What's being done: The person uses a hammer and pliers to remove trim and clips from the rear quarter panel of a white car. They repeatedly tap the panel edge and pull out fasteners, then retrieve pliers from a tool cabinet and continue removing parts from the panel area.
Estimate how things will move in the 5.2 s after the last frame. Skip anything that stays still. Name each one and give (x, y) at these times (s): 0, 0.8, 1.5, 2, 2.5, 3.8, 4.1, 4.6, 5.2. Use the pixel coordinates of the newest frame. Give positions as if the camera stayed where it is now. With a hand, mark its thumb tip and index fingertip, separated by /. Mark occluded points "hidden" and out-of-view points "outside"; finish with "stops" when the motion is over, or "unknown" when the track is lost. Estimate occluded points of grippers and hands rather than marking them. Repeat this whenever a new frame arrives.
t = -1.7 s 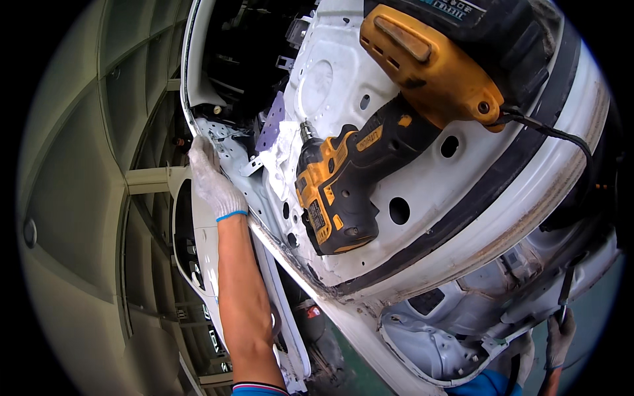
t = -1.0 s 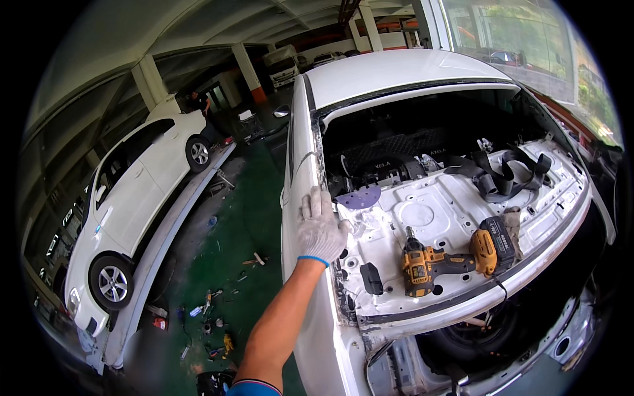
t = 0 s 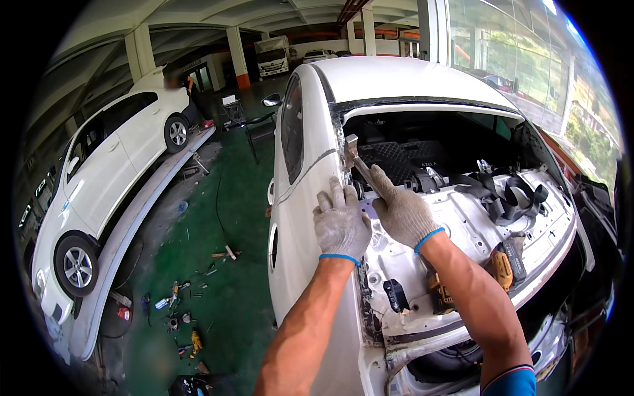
metal hammer: (371, 178) (381, 205) (376, 234) (381, 238) (375, 238) (370, 239) (369, 240) (382, 243) (401, 258)
left hand: (359, 216)/(344, 188) (315, 203)/(302, 182) (292, 175)/(284, 168) (324, 143)/(323, 127) (357, 142)/(347, 148) (372, 153)/(349, 158) (368, 152)/(346, 159) (371, 149)/(359, 152) (374, 219)/(369, 223)
right hand: (378, 204)/(376, 167) (370, 218)/(377, 207) (356, 247)/(379, 236) (354, 250)/(382, 243) (351, 249)/(377, 241) (350, 247)/(376, 239) (346, 251)/(367, 244) (344, 255)/(388, 244) (360, 264)/(409, 267)

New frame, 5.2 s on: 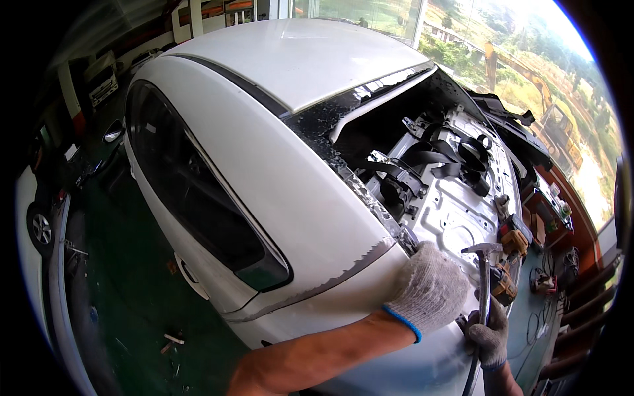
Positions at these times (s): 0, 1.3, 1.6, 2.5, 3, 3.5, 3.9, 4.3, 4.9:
metal hammer: (484, 295) (480, 296) (528, 278) (427, 285) (426, 285) (425, 283) (432, 278) (455, 270) (464, 271)
left hand: (463, 287)/(445, 288) (392, 243)/(372, 235) (391, 242)/(379, 235) (396, 240)/(376, 230) (399, 242)/(373, 228) (399, 245)/(375, 232) (399, 242)/(377, 233) (404, 245)/(385, 234) (403, 239)/(389, 230)
right hand: (471, 330)/(479, 292) (465, 332)/(474, 293) (501, 321)/(511, 273) (435, 294)/(440, 277) (433, 294)/(439, 278) (438, 303)/(444, 281) (432, 301)/(441, 282) (450, 295)/(447, 272) (465, 276)/(460, 249)

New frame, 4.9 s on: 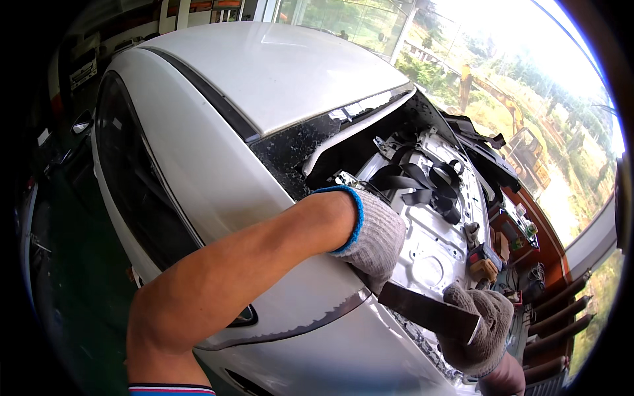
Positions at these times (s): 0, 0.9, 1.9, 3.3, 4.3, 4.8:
metal hammer: (441, 317) (471, 356) (449, 376) (432, 278) hidden hidden
left hand: (377, 283)/(361, 270) (371, 288)/(350, 275) (366, 286)/(339, 273) (421, 219)/(367, 221) (174, 353)/(162, 347) (226, 333)/(191, 307)
right hand: (440, 319)/(439, 298) (438, 374)/(440, 346) (410, 395)/(422, 365) (413, 283)/(419, 275) (396, 304)/(404, 268) (412, 311)/(425, 273)

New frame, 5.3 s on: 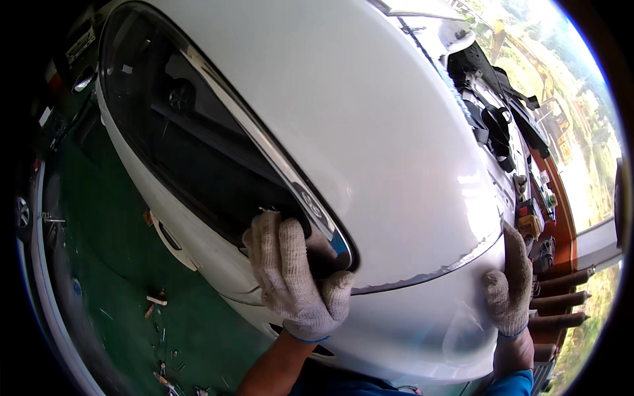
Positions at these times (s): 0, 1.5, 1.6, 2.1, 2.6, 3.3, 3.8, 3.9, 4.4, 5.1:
left hand: (343, 274)/(284, 220) (284, 302)/(312, 283) (291, 296)/(318, 283) (312, 308)/(330, 305) (321, 339)/(334, 327) (349, 341)/(359, 323) (422, 321)/(413, 291) (416, 325)/(414, 294) (422, 330)/(431, 293) (439, 329)/(455, 297)
right hand: (484, 276)/(500, 221) (483, 249)/(497, 209) (486, 253)/(515, 214) (275, 335)/(285, 326) (294, 318)/(307, 312) (364, 325)/(419, 267) (519, 225)/(515, 197) (500, 234)/(481, 208) (468, 230)/(459, 226) (506, 259)/(507, 238)

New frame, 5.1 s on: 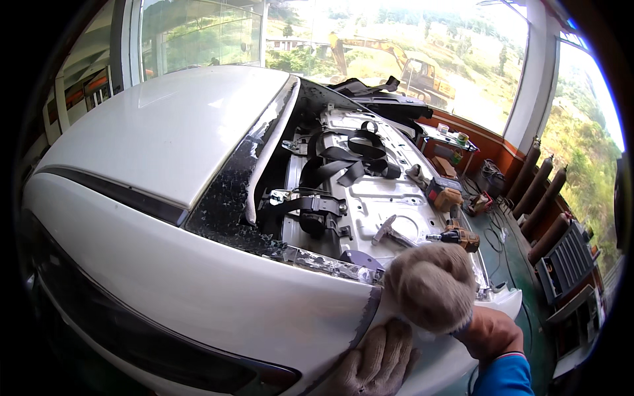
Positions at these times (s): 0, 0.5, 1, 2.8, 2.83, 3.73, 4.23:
left hand: (407, 354)/(396, 329) (418, 345)/(405, 315) (406, 339)/(373, 312) (480, 349)/(474, 349) (482, 346)/(477, 346) (529, 273)/(527, 275) (539, 282)/(536, 284)
right hand: (395, 297)/(382, 285) (402, 259)/(401, 263) (349, 256)/(357, 263) (515, 380)/(509, 385) (520, 380)/(514, 384) (535, 362)/(533, 363) (555, 326)/(552, 330)

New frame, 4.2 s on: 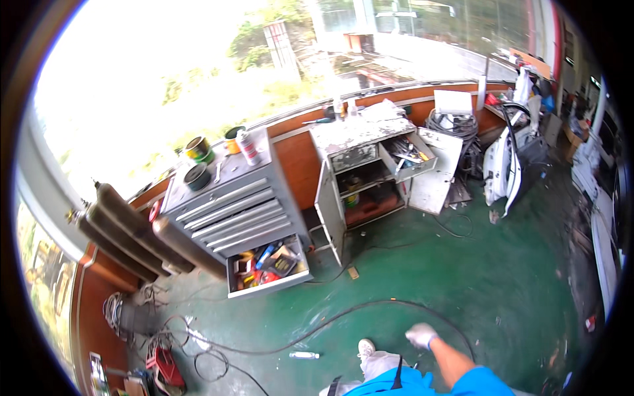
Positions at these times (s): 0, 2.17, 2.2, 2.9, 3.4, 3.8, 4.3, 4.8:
worn metal drawer of wrenches and pliers: (355, 157) (365, 160) (366, 160) (369, 153) (371, 160) (368, 167) (360, 154) (355, 162)
left hand: outside (315, 250)/(314, 255) (315, 250)/(314, 255) (318, 255)/(316, 260) (312, 288)/(311, 292) (309, 287)/(310, 290) (304, 292)/(306, 301) (314, 274)/(315, 278)
right hand: (407, 337)/(413, 342) (359, 163)/(361, 165) (358, 163)/(360, 164) (358, 156)/(358, 161) (378, 187)/(378, 190) (379, 194)/(380, 200) (371, 169)/(373, 171) (367, 163)/(366, 163)

